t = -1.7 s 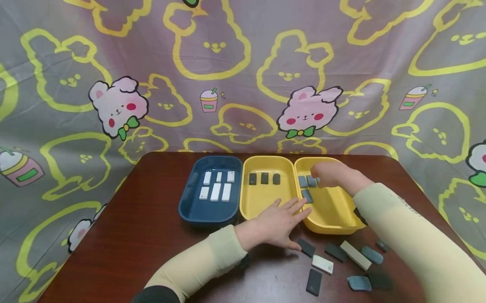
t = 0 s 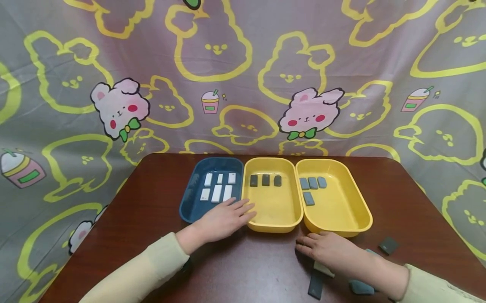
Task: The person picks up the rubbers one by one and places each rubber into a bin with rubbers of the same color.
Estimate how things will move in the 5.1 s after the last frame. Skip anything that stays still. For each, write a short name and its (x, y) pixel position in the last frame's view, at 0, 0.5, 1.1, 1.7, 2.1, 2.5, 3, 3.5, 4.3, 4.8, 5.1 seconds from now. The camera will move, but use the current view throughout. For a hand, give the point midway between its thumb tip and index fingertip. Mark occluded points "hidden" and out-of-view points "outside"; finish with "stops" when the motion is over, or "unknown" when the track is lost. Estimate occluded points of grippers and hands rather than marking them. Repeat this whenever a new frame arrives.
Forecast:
black rubber: (305, 253) (305, 254) (303, 252) (303, 252) (298, 229) (288, 195) (270, 182) (257, 191) (253, 195) stops
right hand: (306, 253) (303, 251) (303, 250) (302, 253) (297, 232) (289, 199) (270, 186) (260, 193) (256, 195) (260, 191) (273, 181)

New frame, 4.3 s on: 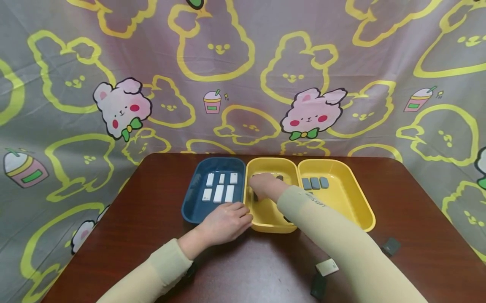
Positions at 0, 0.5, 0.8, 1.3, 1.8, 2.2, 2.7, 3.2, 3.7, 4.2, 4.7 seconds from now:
black rubber: (318, 285) (318, 285) (318, 285) (318, 285) (318, 285) (318, 285) (317, 286) (317, 287) (311, 287) (305, 245) (290, 199)
right hand: (258, 195) (262, 191) (275, 181) (299, 192) (317, 236) (317, 284) (318, 294) (315, 294) (309, 289) (303, 249) (290, 203)

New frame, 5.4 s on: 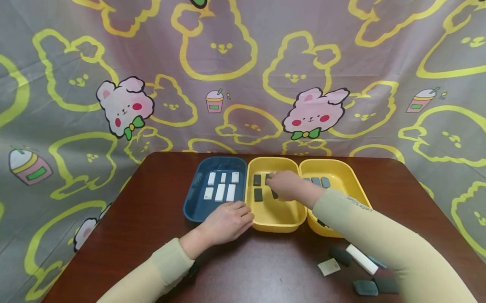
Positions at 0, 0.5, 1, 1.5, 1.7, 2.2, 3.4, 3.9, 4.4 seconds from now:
right hand: (275, 192) (271, 193) (272, 187) (294, 189) (307, 194) (323, 240) (320, 274) stops

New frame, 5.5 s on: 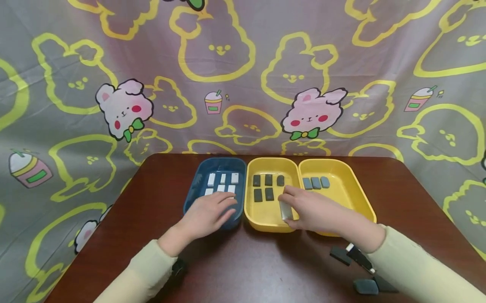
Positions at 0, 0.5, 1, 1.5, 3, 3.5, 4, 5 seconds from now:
short white rubber: (286, 210) (246, 204) (209, 204) (204, 209) stops
left hand: (236, 208) (190, 188) (191, 197) stops
right hand: (282, 215) (241, 207) (207, 204) (202, 213) (209, 205) (241, 232) (311, 256) (345, 255)

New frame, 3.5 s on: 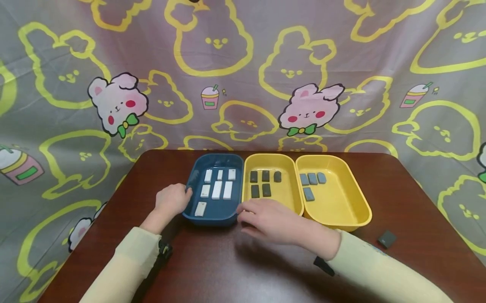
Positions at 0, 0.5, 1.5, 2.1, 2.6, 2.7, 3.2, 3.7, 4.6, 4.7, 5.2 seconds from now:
black rubber: hidden hidden (336, 250) (336, 251) (335, 251) (335, 251) (328, 247) (310, 201) (280, 187) (280, 188) (277, 191)
right hand: (239, 229) (309, 252) (341, 250) (338, 250) (337, 256) (337, 257) (330, 253) (313, 210) (283, 190) stops

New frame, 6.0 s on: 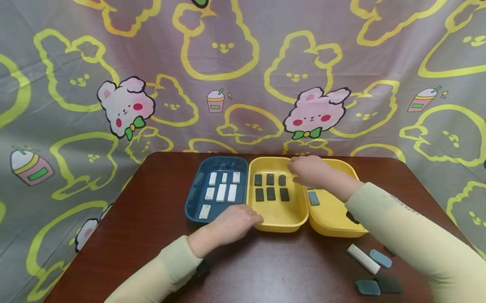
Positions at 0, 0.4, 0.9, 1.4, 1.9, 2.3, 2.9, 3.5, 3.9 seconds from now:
right hand: (295, 180) (318, 190) (347, 222) (356, 263) (357, 265) (355, 263) stops

